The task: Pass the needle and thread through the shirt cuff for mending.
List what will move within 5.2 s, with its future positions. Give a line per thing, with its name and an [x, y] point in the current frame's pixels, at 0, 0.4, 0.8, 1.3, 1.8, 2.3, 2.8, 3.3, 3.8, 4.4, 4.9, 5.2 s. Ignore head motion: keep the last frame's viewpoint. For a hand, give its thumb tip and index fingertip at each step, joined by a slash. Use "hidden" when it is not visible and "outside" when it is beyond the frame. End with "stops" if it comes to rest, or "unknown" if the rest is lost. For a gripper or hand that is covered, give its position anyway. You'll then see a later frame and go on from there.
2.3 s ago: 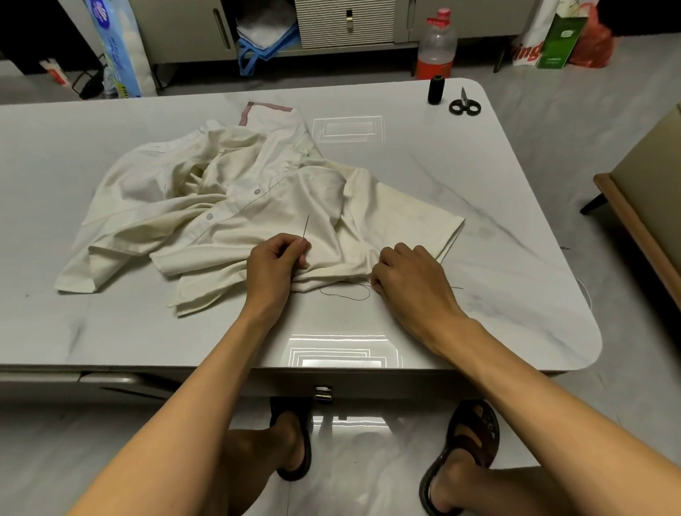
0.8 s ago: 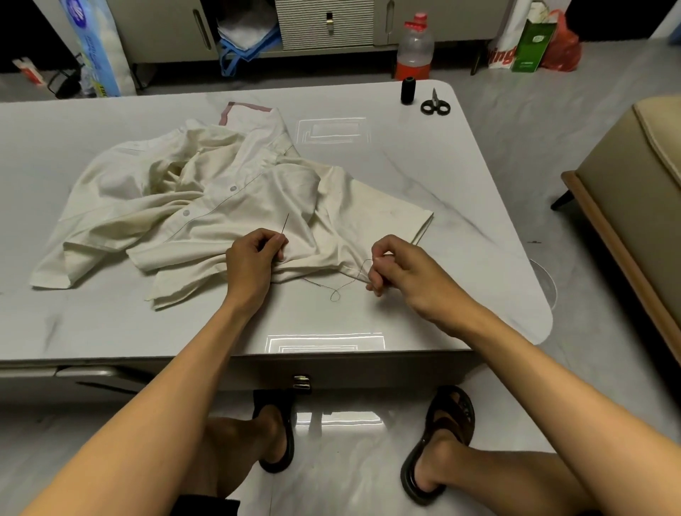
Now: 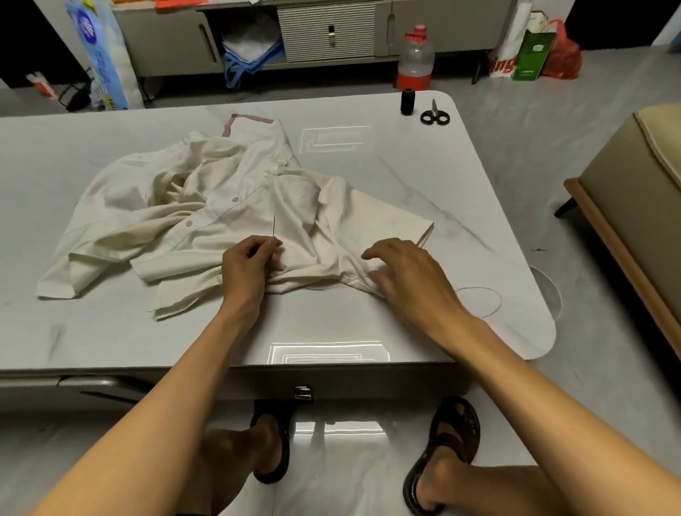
cream button-up shirt: [245, 216] [238, 213] [236, 213] [236, 211] [236, 211] [236, 211] [236, 211] [236, 211] [236, 211] [223, 222] stops
sewing needle with black thread: [273, 230] [219, 201] [148, 196] [205, 153] [271, 186] [290, 183] [306, 177] [312, 170] [289, 181] [265, 259] [263, 279] [256, 272]
left hand: [272, 241]/[280, 247] [214, 213]/[218, 229] [136, 202]/[148, 217] [197, 156]/[209, 166] [261, 200]/[256, 214] [240, 225]/[241, 235] [210, 214]/[211, 219] [230, 198]/[235, 183] [219, 220]/[221, 204] [248, 285]/[247, 287] [234, 276]/[238, 285] [247, 284]/[247, 285]
right hand: [364, 270]/[357, 255] [322, 271]/[316, 275] [322, 270]/[317, 278] [302, 256]/[289, 250] [264, 202]/[257, 196] [278, 191]/[272, 191] [298, 191]/[293, 190] [310, 185]/[304, 188] [290, 198]/[287, 204] [275, 261]/[275, 265] [276, 276]/[263, 275] [270, 269]/[262, 271]

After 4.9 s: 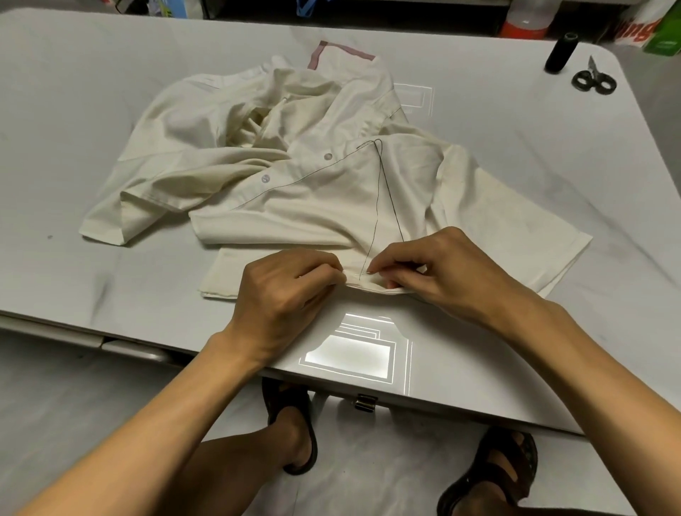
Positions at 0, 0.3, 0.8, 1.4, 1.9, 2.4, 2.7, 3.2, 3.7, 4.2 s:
sewing needle with black thread: [365, 273] [361, 264] [374, 285] [368, 270] [368, 278] [367, 281] [367, 283] [359, 284] [355, 278] [352, 288]
left hand: [327, 262]/[331, 274] [342, 275]/[338, 274] [342, 287]/[332, 276] [336, 266]/[337, 271] [338, 270]/[335, 281] [337, 273]/[335, 284] [336, 275]/[340, 280] [346, 271]/[345, 270] [346, 271]/[344, 264] [350, 268]/[346, 263]
right hand: [382, 272]/[367, 268] [381, 263]/[369, 264] [399, 277]/[379, 274] [389, 260]/[379, 268] [382, 272]/[371, 276] [383, 274]/[371, 279] [382, 277]/[369, 283] [383, 284]/[364, 290] [372, 262]/[357, 263] [367, 268]/[367, 254]

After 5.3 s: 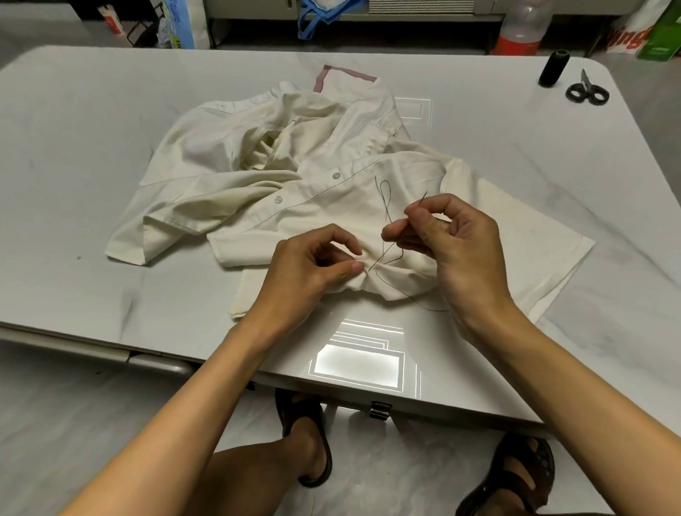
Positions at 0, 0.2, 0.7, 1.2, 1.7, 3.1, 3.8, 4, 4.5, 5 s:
sewing needle with black thread: [419, 202] [415, 197] [407, 196] [426, 202] [507, 437] [396, 269] [396, 265] [396, 263] [397, 263] [372, 288]
left hand: [360, 269]/[357, 261] [357, 271]/[359, 269] [355, 274]/[361, 271] [358, 273]/[359, 269] [356, 275]/[352, 277] [356, 276]/[355, 284] [340, 282]/[347, 277] [335, 273]/[357, 269] [350, 282]/[363, 287] [364, 281]/[361, 290]
right hand: [410, 209]/[405, 213] [414, 205]/[420, 200] [406, 212]/[405, 195] [425, 230]/[411, 238] [521, 474]/[510, 496] [409, 281]/[399, 291] [407, 276]/[397, 285] [407, 275]/[398, 283] [407, 274]/[398, 282] [381, 297]/[377, 307]

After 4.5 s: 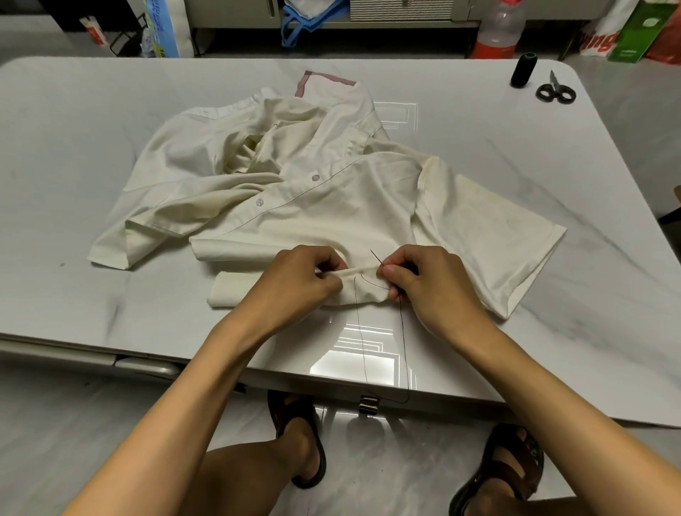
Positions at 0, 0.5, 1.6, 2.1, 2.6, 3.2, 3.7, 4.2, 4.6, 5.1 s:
sewing needle with black thread: [377, 257] [352, 282] [352, 290] [352, 289] [353, 288] [352, 289] [352, 289] [352, 289] [351, 283] [359, 275]
left hand: [332, 278]/[345, 281] [346, 276]/[343, 285] [342, 277]/[339, 289] [342, 275]/[340, 286] [342, 275]/[341, 287] [341, 275]/[341, 286] [342, 275]/[340, 286] [344, 275]/[341, 287] [342, 271]/[339, 278] [351, 270]/[347, 268]
right hand: [387, 267]/[378, 276] [362, 289]/[358, 299] [362, 294]/[345, 297] [364, 292]/[345, 295] [364, 291]/[344, 294] [362, 290]/[343, 294] [362, 290]/[344, 292] [365, 291]/[344, 294] [360, 290]/[352, 306] [364, 279]/[353, 296]

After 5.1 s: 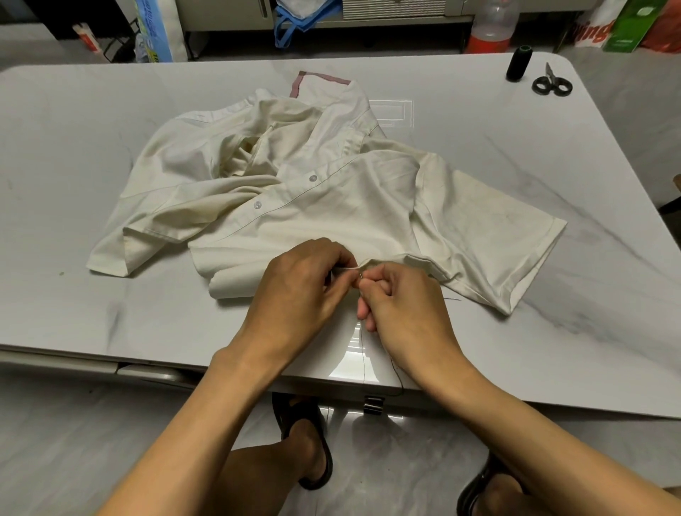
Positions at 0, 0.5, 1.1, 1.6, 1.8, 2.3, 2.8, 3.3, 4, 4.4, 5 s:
sewing needle with black thread: [359, 276] [360, 278] [364, 277] [360, 257] [362, 254] [376, 243] [419, 187] [442, 176] [645, 458] [590, 462] [362, 277]
left hand: [351, 270]/[347, 269] [348, 267]/[345, 266] [358, 276]/[355, 275] [349, 273]/[347, 270] [351, 272]/[347, 269] [354, 271]/[348, 267] [350, 273]/[347, 273] [337, 273]/[340, 275] [330, 272]/[330, 278] [328, 269]/[329, 275] [335, 285]/[327, 282]
right hand: [364, 279]/[354, 296] [373, 286]/[368, 278] [379, 282]/[376, 275] [393, 251]/[384, 259] [386, 245]/[379, 252] [374, 245]/[370, 252] [418, 207]/[406, 203] [442, 204]/[427, 208] [649, 497]/outside [604, 480]/[597, 512] [383, 283]/[371, 288]

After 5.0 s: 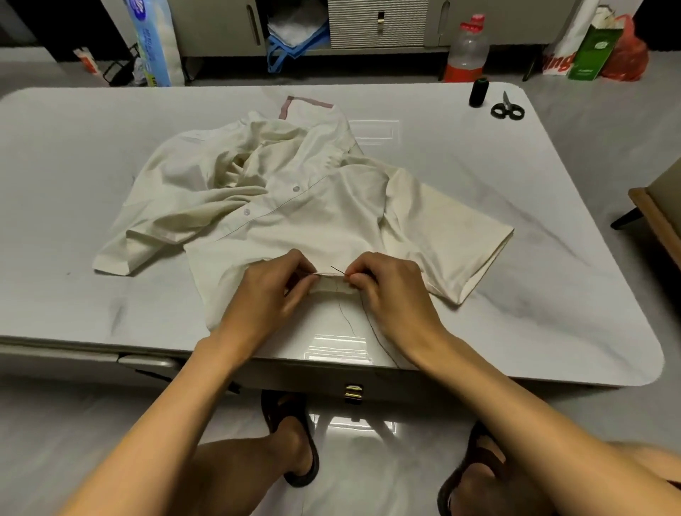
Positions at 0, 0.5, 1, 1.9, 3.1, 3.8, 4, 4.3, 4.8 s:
sewing needle with black thread: [337, 270] [345, 277] [332, 285] [335, 287] [334, 290] [332, 297] [326, 308] [326, 301] [324, 300]
left hand: [315, 278]/[308, 275] [307, 287]/[313, 281] [309, 287]/[312, 285] [305, 286]/[303, 289] [305, 287]/[310, 287] [317, 292]/[320, 289] [321, 289]/[322, 286] [321, 283]/[320, 279] [326, 283]/[322, 278]
right hand: [356, 275]/[345, 279] [363, 277]/[356, 282] [355, 288]/[343, 282] [358, 286]/[341, 284] [361, 293]/[338, 287] [363, 284]/[342, 294] [351, 291]/[337, 301] [347, 279]/[336, 274] [336, 282]/[334, 274]

